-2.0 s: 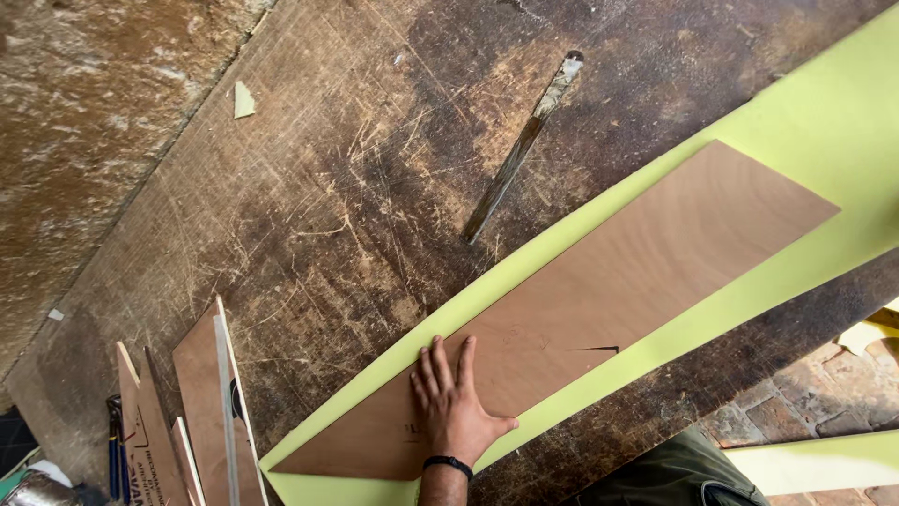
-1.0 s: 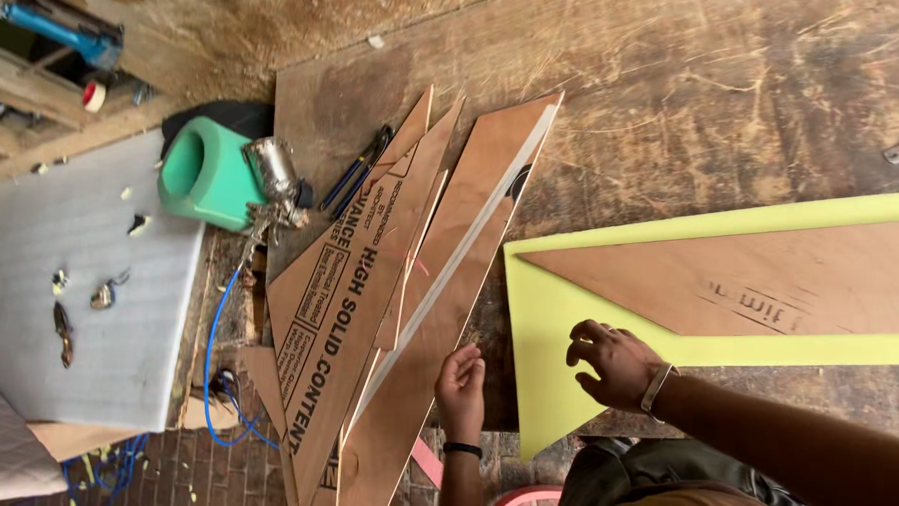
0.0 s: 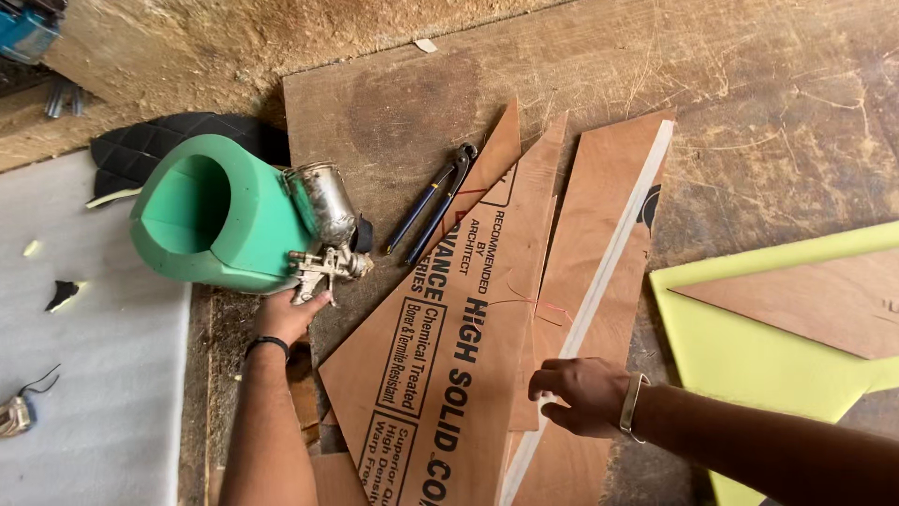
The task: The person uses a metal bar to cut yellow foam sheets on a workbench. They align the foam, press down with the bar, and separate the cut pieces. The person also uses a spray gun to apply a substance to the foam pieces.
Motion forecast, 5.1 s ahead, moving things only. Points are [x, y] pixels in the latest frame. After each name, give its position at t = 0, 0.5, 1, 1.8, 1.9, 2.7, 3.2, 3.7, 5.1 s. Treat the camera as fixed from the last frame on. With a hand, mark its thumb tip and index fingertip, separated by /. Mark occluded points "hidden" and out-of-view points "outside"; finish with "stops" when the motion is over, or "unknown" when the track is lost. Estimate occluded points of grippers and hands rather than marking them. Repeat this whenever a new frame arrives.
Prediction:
metal spray gun: [327, 232] [388, 195] [759, 242] outside outside outside outside outside outside
blue air hose: [260, 488] [260, 488] outside outside outside outside outside outside outside
left hand: [328, 295]/[307, 295] [409, 311]/[392, 307] [758, 431]/[706, 374] outside outside outside outside outside outside/[760, 476]
right hand: [548, 412]/[538, 401] [486, 368]/[489, 337] [687, 346]/[734, 295] outside outside outside outside outside outside

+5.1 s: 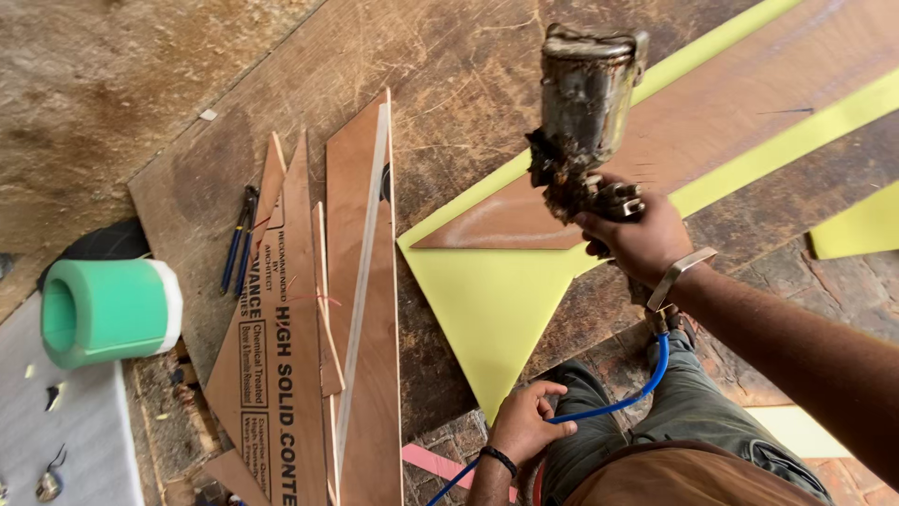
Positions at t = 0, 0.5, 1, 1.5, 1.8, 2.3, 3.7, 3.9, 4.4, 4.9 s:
metal spray gun: [584, 126] [798, 103] outside outside outside [822, 36] [70, 343] [53, 347] [152, 329] [159, 327]
blue air hose: [632, 401] [703, 408] [799, 399] [829, 360] [831, 355] [707, 375] outside stops
left hand: [576, 429]/[563, 392] [631, 424]/[624, 386] [715, 397]/[704, 363] [747, 369]/[737, 346] [750, 369]/[742, 346] [654, 409]/[633, 397] [226, 470]/[175, 447] [196, 418]/[162, 400] [217, 391]/[202, 376] [216, 386]/[197, 380]
right hand: [586, 220]/[601, 180] [733, 212]/[758, 172] [884, 183]/outside outside outside [760, 166]/[800, 109] [140, 418]/[153, 335] [139, 411]/[141, 335] [196, 390]/[198, 328] [228, 378]/[232, 355]

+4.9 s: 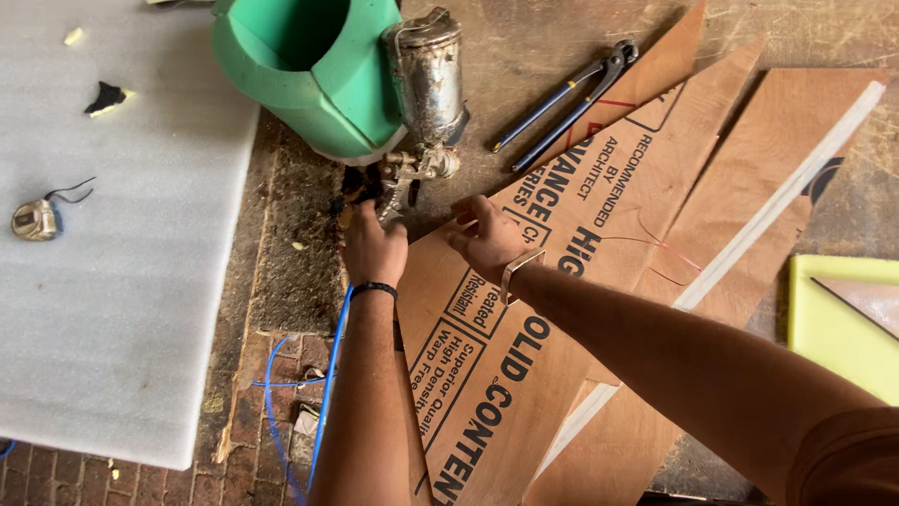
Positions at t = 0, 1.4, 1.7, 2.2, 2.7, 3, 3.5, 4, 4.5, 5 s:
metal spray gun: [426, 112] [410, 128] [400, 135] stops
blue air hose: [330, 372] [330, 372] [330, 372] [330, 372] [330, 372] [334, 322] [351, 343] [355, 276] stops
bundle of printed plywood pieces: [562, 274] [562, 274] [562, 274] [540, 276] [562, 280] outside stops
left hand: [394, 224]/[367, 198] [385, 226]/[350, 214] [337, 282]/[313, 264] [330, 384]/[329, 378] [340, 352]/[301, 344] [332, 344]/[327, 338] [332, 345]/[332, 337] [503, 297]/[499, 286] [815, 408]/[815, 387] outside
right hand: [448, 238]/[457, 210] [486, 251]/[480, 237] [488, 250]/[483, 237] [489, 250]/[482, 233] [505, 260]/[496, 241] [503, 259]/[496, 241] [503, 256]/[496, 240] [592, 339]/[580, 324] [876, 469]/[860, 448] outside

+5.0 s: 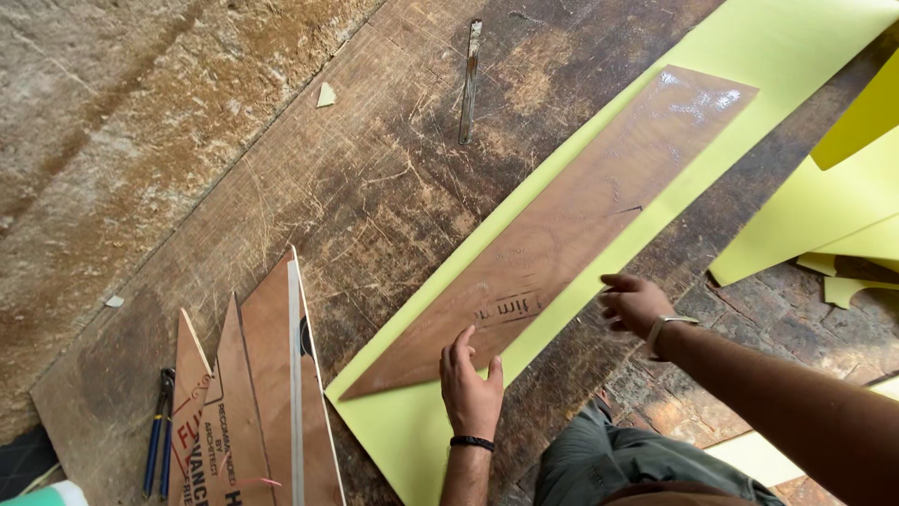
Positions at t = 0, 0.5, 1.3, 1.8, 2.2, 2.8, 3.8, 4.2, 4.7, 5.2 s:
long angled plywood panel: [569, 232] [569, 232] [589, 238] [569, 211] [581, 212] [574, 208] [631, 189] [616, 195] [588, 175] [588, 175]
left hand: [496, 360]/[470, 330] [440, 344]/[434, 338] [475, 383]/[440, 376] [419, 328]/[402, 330] [417, 336]/[408, 333] [433, 304]/[422, 302] [450, 289]/[440, 292] [454, 300]/[448, 305] [428, 316]/[401, 317] [419, 331]/[384, 335]
right hand: [603, 301]/[600, 281] [617, 259]/[613, 249] [609, 275]/[600, 264] [575, 197]/[578, 195] [576, 222]/[570, 215] [574, 194]/[569, 205] [637, 232]/[640, 236] [632, 241]/[637, 245] [634, 207]/[643, 199] [601, 196]/[613, 156]

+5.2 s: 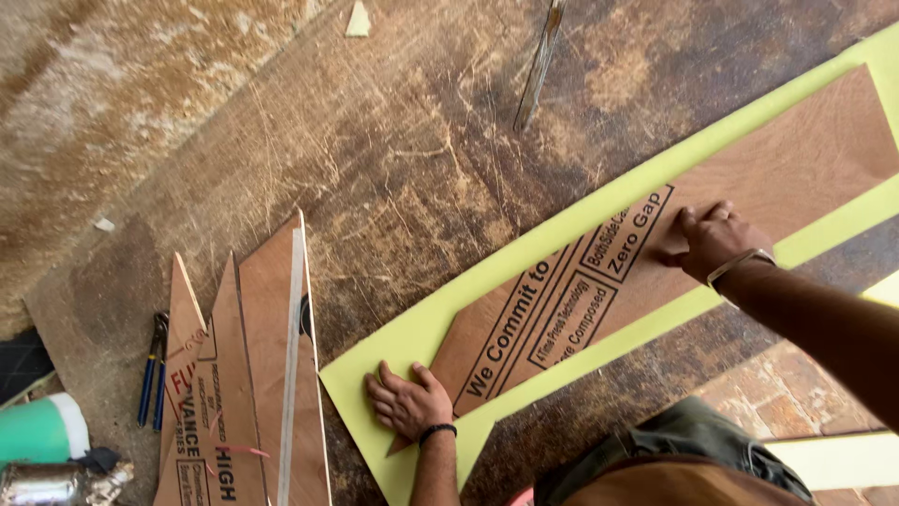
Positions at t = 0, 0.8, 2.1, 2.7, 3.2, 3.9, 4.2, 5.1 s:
long angled plywood panel: [660, 242] [660, 242] [660, 242] [660, 242] [660, 242] [660, 242] [660, 242] [590, 245]
long flat metal blade: [539, 63] [539, 63] [692, 22] [876, 101] [890, 48] [879, 3] [850, 75] [838, 168]
long yellow foam sheet: [674, 312] [674, 312] [674, 312] [674, 312] [674, 312] [674, 312] [674, 312] [617, 298]
left hand: [418, 367]/[379, 366] [534, 221]/[496, 206] [596, 100]/[591, 91] [734, 112]/[711, 59] [808, 148]/[774, 77] [811, 150]/[777, 75] [812, 149]/[775, 77] [608, 271]/[565, 254]
right hand: [658, 259]/[685, 206] [657, 242]/[659, 197] [827, 133]/[822, 84] outside/[897, 168] [869, 160]/[875, 122] [853, 112]/[851, 76] [852, 179]/[847, 150] outside/[892, 226]

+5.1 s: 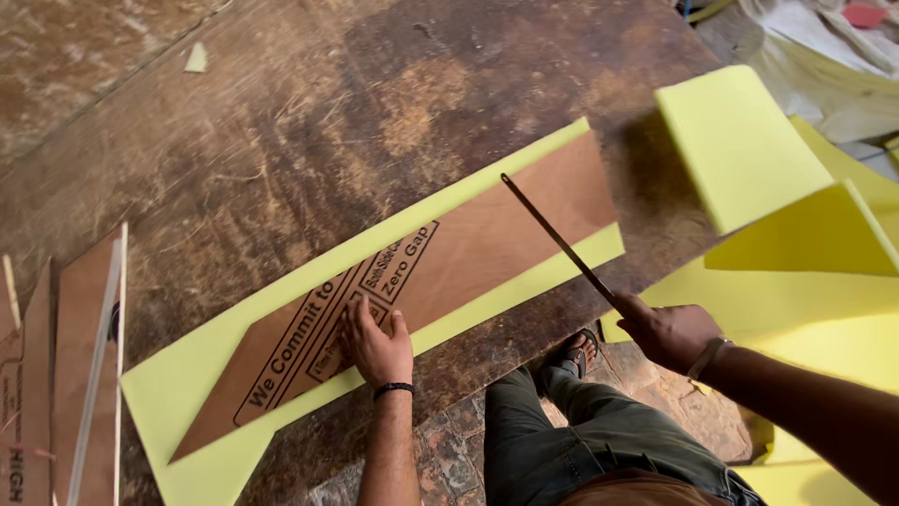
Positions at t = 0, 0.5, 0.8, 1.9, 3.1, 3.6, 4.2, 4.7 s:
long angled plywood panel: [421, 278] [473, 292] stops
long flat metal blade: [559, 242] [303, 358] [248, 373] [213, 460] [372, 229] [345, 296] [339, 296] [381, 278]
long yellow foam sheet: [449, 326] [498, 350] stops
left hand: [396, 310]/[360, 293] [314, 367]/[244, 389] [312, 366]/[246, 391] [283, 424]/[221, 465] [266, 428]/[209, 459] [392, 327]/[320, 336] stops
right hand: [624, 323]/[615, 291] [393, 342]/[363, 326] [322, 341]/[289, 344] [260, 394]/[236, 417] [419, 182]/[399, 194] [402, 266]/[378, 274] [410, 259]/[383, 268] [467, 228]/[444, 240]

